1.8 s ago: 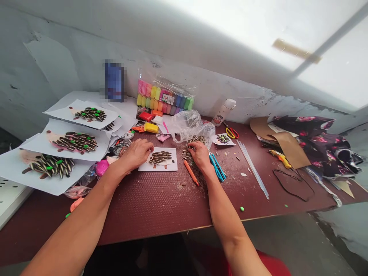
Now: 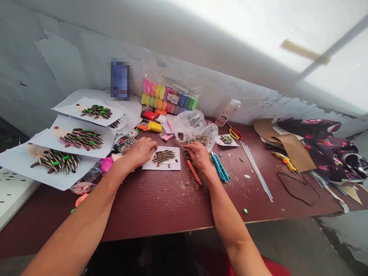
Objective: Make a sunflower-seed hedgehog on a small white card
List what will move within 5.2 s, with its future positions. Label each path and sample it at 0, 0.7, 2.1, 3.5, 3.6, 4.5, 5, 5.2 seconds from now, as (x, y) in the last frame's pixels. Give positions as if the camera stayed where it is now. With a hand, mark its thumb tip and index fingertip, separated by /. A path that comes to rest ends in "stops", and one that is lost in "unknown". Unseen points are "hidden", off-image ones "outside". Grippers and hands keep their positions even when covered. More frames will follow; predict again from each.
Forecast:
striped sunflower seed: (185, 147) (178, 151) (180, 151) (177, 153) stops
right hand: (187, 148)/(183, 148) (182, 152)/(177, 153) (183, 151)/(179, 152) (179, 153)/(176, 154) stops

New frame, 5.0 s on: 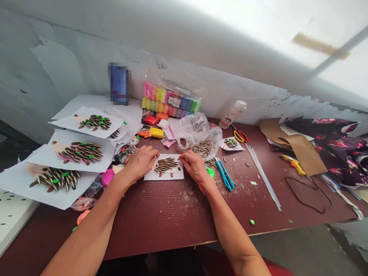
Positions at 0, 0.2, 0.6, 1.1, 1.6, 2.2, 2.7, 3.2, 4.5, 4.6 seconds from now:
left hand: (154, 156)/(158, 158) (154, 156)/(158, 158) (154, 156)/(158, 159) (154, 156)/(158, 158) (154, 156)/(158, 158) (154, 156)/(158, 158) (154, 156)/(157, 159) (153, 154)/(158, 157) (164, 156)/(173, 159) (164, 157)/(173, 159)

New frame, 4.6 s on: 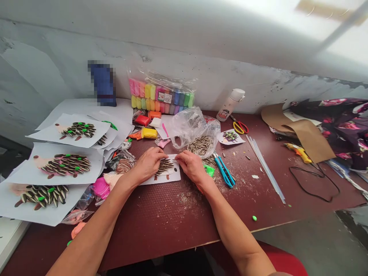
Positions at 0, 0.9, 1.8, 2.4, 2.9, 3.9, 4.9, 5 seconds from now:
striped sunflower seed: hidden hidden hidden hidden hidden (176, 148) (177, 160) (177, 160)
right hand: (176, 159)/(174, 160) (173, 160)/(172, 163) (173, 159)/(173, 164) (173, 158)/(171, 161) (173, 158)/(170, 160) (184, 153)/(176, 149) (180, 161)/(176, 162) (180, 160)/(177, 161)

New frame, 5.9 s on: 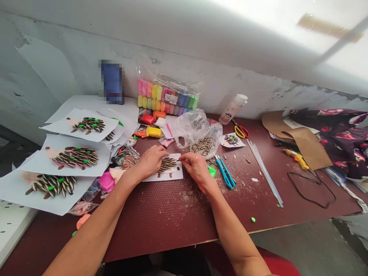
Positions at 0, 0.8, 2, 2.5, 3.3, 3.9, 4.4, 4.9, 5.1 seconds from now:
striped sunflower seed: hidden hidden hidden hidden hidden (184, 155) (180, 158) (178, 162) (179, 163)
right hand: (182, 160)/(177, 161) (180, 161)/(178, 163) (179, 160)/(178, 164) (188, 155)/(185, 156) (190, 158)/(187, 159) (189, 160)/(180, 156) (182, 160)/(177, 158) (183, 163)/(178, 163) (182, 163)/(178, 164)

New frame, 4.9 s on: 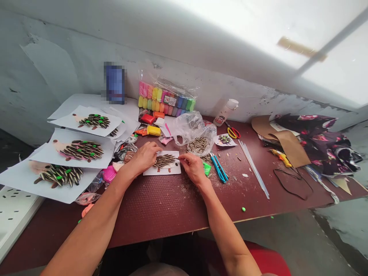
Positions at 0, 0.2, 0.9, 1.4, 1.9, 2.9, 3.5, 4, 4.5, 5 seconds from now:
striped sunflower seed: hidden hidden hidden hidden hidden hidden (185, 155) (173, 163) stops
right hand: (181, 159)/(176, 159) (180, 159)/(177, 160) (178, 159)/(175, 160) (177, 159)/(174, 161) (185, 158)/(182, 159) (193, 158)/(190, 160) (187, 156)/(184, 157) (176, 163)/(173, 166) stops

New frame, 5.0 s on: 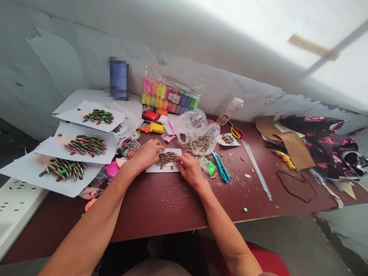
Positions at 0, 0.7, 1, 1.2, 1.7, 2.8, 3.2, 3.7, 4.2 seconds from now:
striped sunflower seed: hidden hidden hidden hidden (188, 151) (173, 162) (173, 162) (172, 162) hidden
right hand: (177, 161)/(174, 162) (176, 160)/(174, 162) (177, 161)/(173, 162) (176, 161)/(172, 162) (190, 153)/(188, 153) (175, 162)/(173, 164) (176, 162)/(173, 164) (175, 162)/(173, 165) (195, 156)/(191, 155)

